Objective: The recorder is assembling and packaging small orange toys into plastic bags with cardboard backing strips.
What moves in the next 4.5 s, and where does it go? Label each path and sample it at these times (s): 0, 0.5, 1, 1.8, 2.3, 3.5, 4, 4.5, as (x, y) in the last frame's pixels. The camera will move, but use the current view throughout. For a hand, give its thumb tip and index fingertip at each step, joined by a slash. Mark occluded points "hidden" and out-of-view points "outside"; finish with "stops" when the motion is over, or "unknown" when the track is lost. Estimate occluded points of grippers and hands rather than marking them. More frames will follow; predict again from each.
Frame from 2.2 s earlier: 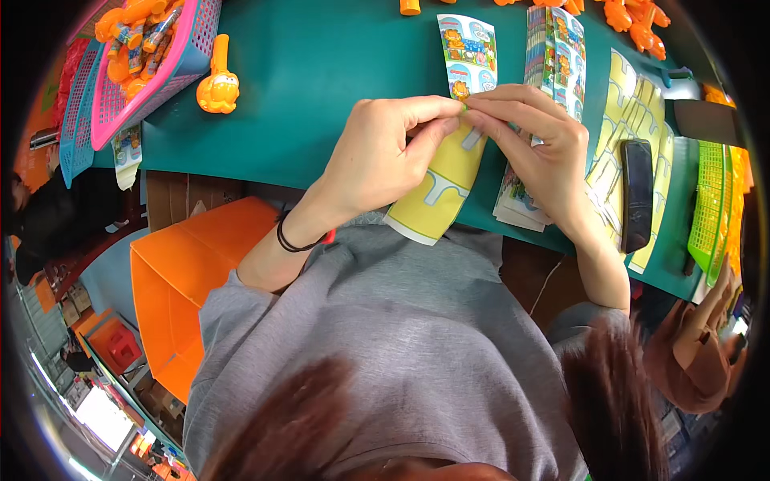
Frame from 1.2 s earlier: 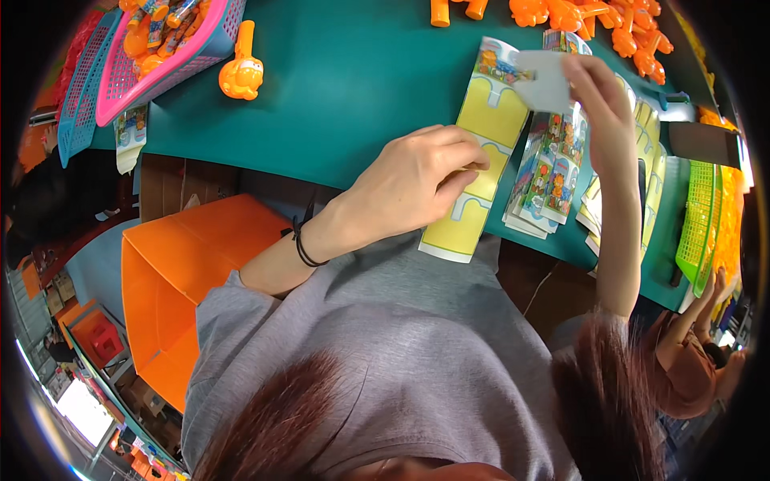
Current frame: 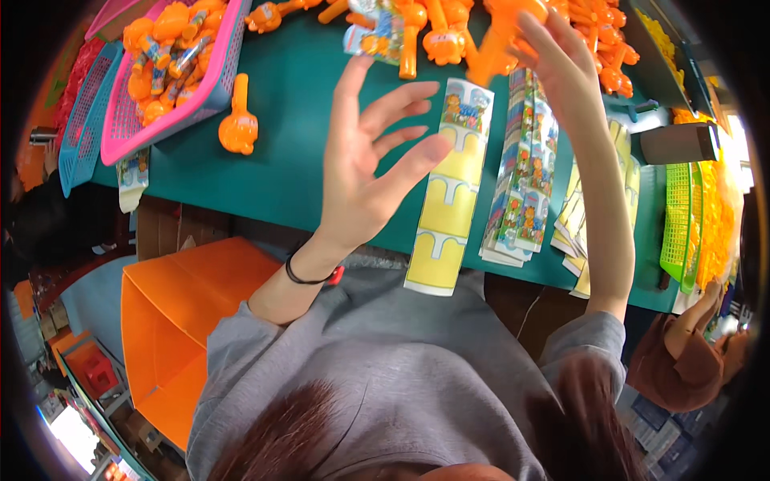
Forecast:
cartoon sticker: (375, 34) (447, 92) (490, 190) (487, 178) (486, 180) (438, 156) (453, 126) (451, 133)
orange cat toy with handle: (503, 30) (522, 109) (498, 119) (495, 127) (494, 128) (476, 136) (480, 140) (471, 157)
left hand: (445, 148)/(372, 60) (473, 171)/(435, 106) (467, 182)/(467, 172) (471, 176)/(466, 167) (468, 177)/(464, 166) (480, 171)/(427, 79) (428, 144)/(422, 124) (406, 128)/(394, 101)
right hand: (535, 20)/(520, 8) (561, 111)/(527, 83) (538, 120)/(511, 98) (527, 118)/(502, 91) (524, 118)/(499, 92) (503, 139)/(496, 104) (486, 157)/(486, 110) (501, 162)/(461, 143)

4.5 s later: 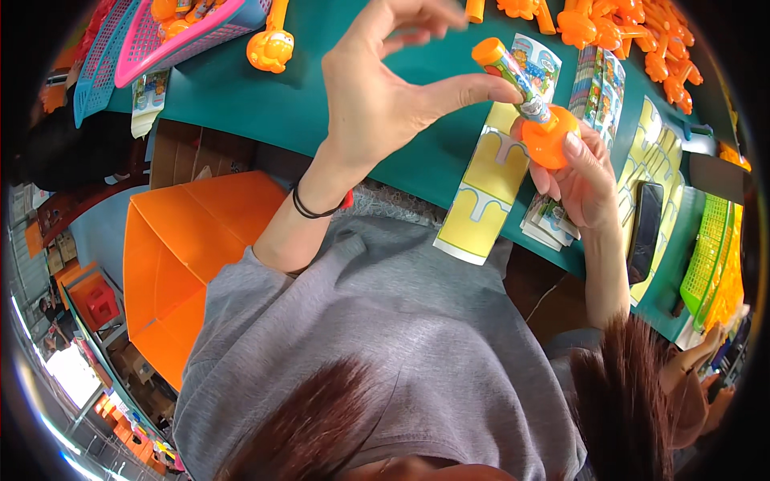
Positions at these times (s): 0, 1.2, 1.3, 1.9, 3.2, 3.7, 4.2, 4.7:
yellow sticker backing strip: (502, 147) (502, 147) (502, 147) (506, 142) (514, 158) (630, 236) (635, 210) (593, 159)
cartoon sticker: (520, 87) (484, 116) (480, 119) hidden hidden hidden hidden hidden
orange cat toy with handle: (538, 118) (528, 130) (525, 131) hidden hidden hidden hidden hidden
cartoon sticker: (538, 66) (538, 66) (538, 66) (542, 60) (519, 60) (625, 117) (681, 168) (709, 204)
left hand: (472, 68)/(463, 36) (508, 135)/(510, 117) (505, 140)/(506, 122) outside/(144, 3) (516, 98)/(524, 87) (559, 70)/(566, 64) (661, 206)/(633, 140) (622, 121)/(609, 116)
right hand: (568, 132)/(523, 103) (564, 124)/(525, 108) (556, 128)/(519, 112) (530, 83)/(553, 46) (542, 91)/(540, 77) (711, 193)/(709, 175) (690, 176)/(697, 182) (707, 203)/(688, 168)

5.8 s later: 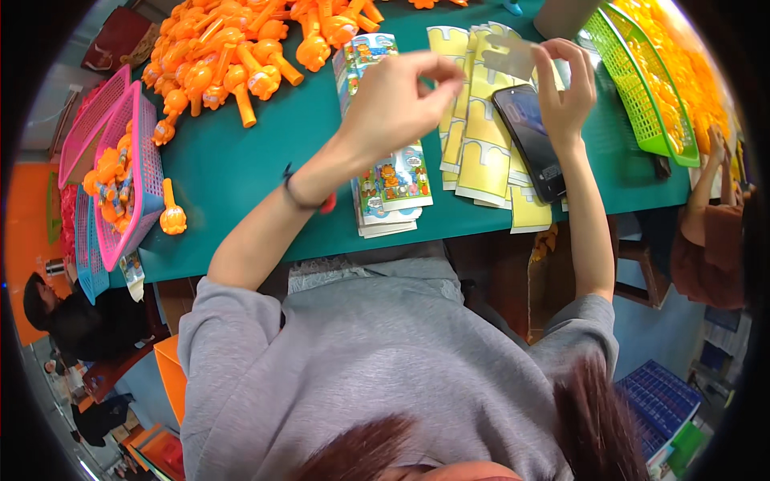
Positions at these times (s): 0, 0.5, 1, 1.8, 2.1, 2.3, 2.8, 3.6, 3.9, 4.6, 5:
cartoon sticker: (510, 55) (303, 128) (162, 129) (264, 177) (310, 180) (308, 170) (311, 167) (311, 168) (318, 168) (289, 179) (250, 153)
orange cat toy with handle: hidden hidden hidden (315, 101) (305, 114) (302, 119) (303, 126) (304, 127) (301, 130) (292, 141) (272, 145)
left hand: (461, 89)/(457, 81) (285, 144)/(300, 150) (223, 171)/(186, 151) (244, 192)/(245, 184) (291, 191)/(291, 186) (292, 182)/(295, 175) (295, 176)/(296, 171) (295, 178)/(293, 174) (308, 180)/(301, 171) (301, 166)/(257, 131) (249, 186)/(228, 156)
right hand: (535, 47)/(543, 44) (325, 158)/(305, 150) (276, 65)/(262, 29) (325, 76)/(313, 83) (305, 87)/(299, 95) (300, 92)/(294, 98) (300, 94)/(291, 100) (300, 93)/(293, 100) (297, 95)/(295, 101) (293, 130)/(298, 113) (293, 150)/(287, 110)

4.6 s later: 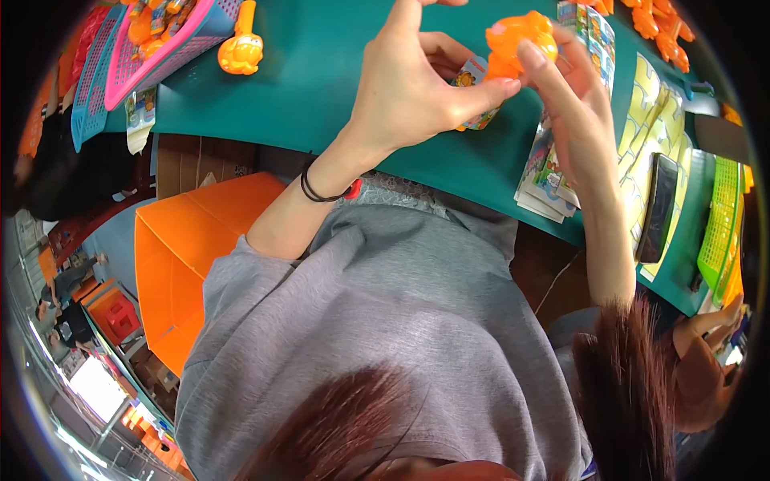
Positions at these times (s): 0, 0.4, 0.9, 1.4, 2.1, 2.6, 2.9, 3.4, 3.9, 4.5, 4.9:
cartoon sticker: (476, 87) (468, 27) (474, 35) (468, 36) (469, 48) (475, 71) (484, 71) (453, 95) hidden hidden hidden
orange cat toy with handle: (514, 53) (519, 47) (509, 60) (508, 76) (519, 81) (523, 90) (525, 88) (491, 100) hidden hidden hidden
left hand: (519, 90)/(464, 6) (460, 68)/(427, 6) (445, 37)/(423, 36) (473, 25)/outside (451, 48)/(445, 4) (458, 80)/(490, 50) (477, 70)/(494, 48) (466, 111)/(469, 60) unknown
right hand: (538, 49)/(521, 27) (545, 76)/(536, 22) (563, 64)/(517, 48) (555, 59)/(492, 58) (571, 57)/(504, 61) (565, 54)/(506, 72) (565, 53)/(509, 74) (535, 58)/(484, 85) (536, 204)/(568, 134) (586, 174)/(619, 140) (585, 149)/(608, 137)

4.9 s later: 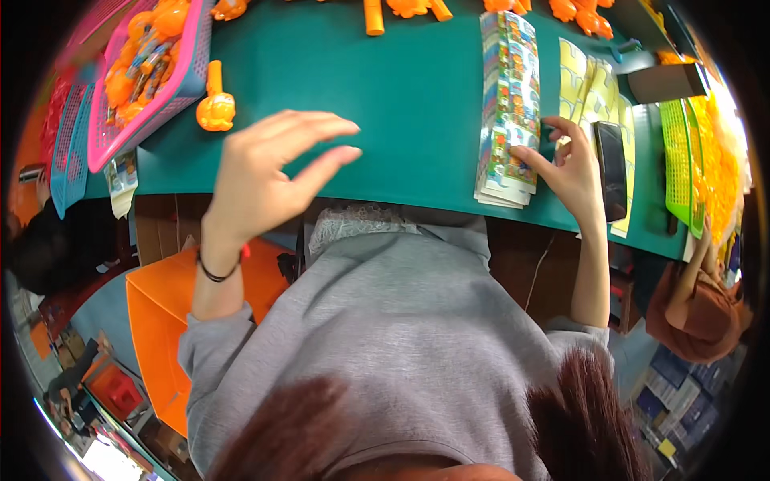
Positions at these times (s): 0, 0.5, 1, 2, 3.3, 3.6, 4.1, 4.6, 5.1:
yellow backing strip with cartoon stickers: (514, 106) (527, 107) (543, 90) (429, 82) (389, 99) (398, 108) (398, 104) (391, 97) (405, 91)
cartoon sticker: hidden hidden hidden (415, 151) (414, 157) (424, 170) (427, 159) (421, 151) (460, 121)
left hand: (347, 149)/(349, 125) (479, 174)/(481, 158) (543, 179)/(515, 113) (404, 181)/(415, 181) (410, 191)/(419, 185) (405, 203)/(415, 202) (407, 200)/(415, 202) (419, 187)/(420, 173) (410, 164)/(413, 90)
right hand: (529, 142)/(548, 126) (511, 190)/(527, 147) (514, 200)/(526, 155) (449, 184)/(432, 162) (435, 177)/(431, 174) (450, 149)/(446, 141) (444, 159)/(440, 149) (430, 148)/(434, 139) (489, 104)/(490, 99)

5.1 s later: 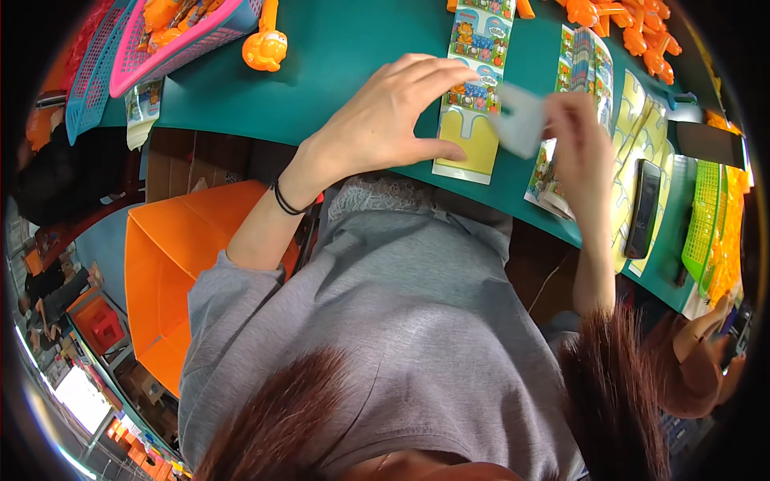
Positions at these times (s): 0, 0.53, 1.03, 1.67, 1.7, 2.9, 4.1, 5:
cartoon sticker: (519, 120) (522, 95) (514, 65) (504, 4) outside (518, 116) (540, 125) (536, 125)
orange cat toy with handle: hidden (605, 11) (593, 10) (595, 5) (579, 13) (572, 61) (553, 85) (551, 85)
left hand: (459, 150)/(481, 76) (498, 92)/(501, 96) (489, 71)/(489, 55) (513, 89)/(481, 21) (518, 92)/(483, 21) (485, 92)/(483, 83) (524, 105)/(515, 106) (517, 110)/(508, 98)
right hand: (552, 111)/(552, 106) (520, 134)/(526, 123) (584, 19)/outside (610, 9)/outside (603, 21)/outside (606, 65)/(563, 35) (578, 62)/(537, 49) (578, 60)/(537, 46)

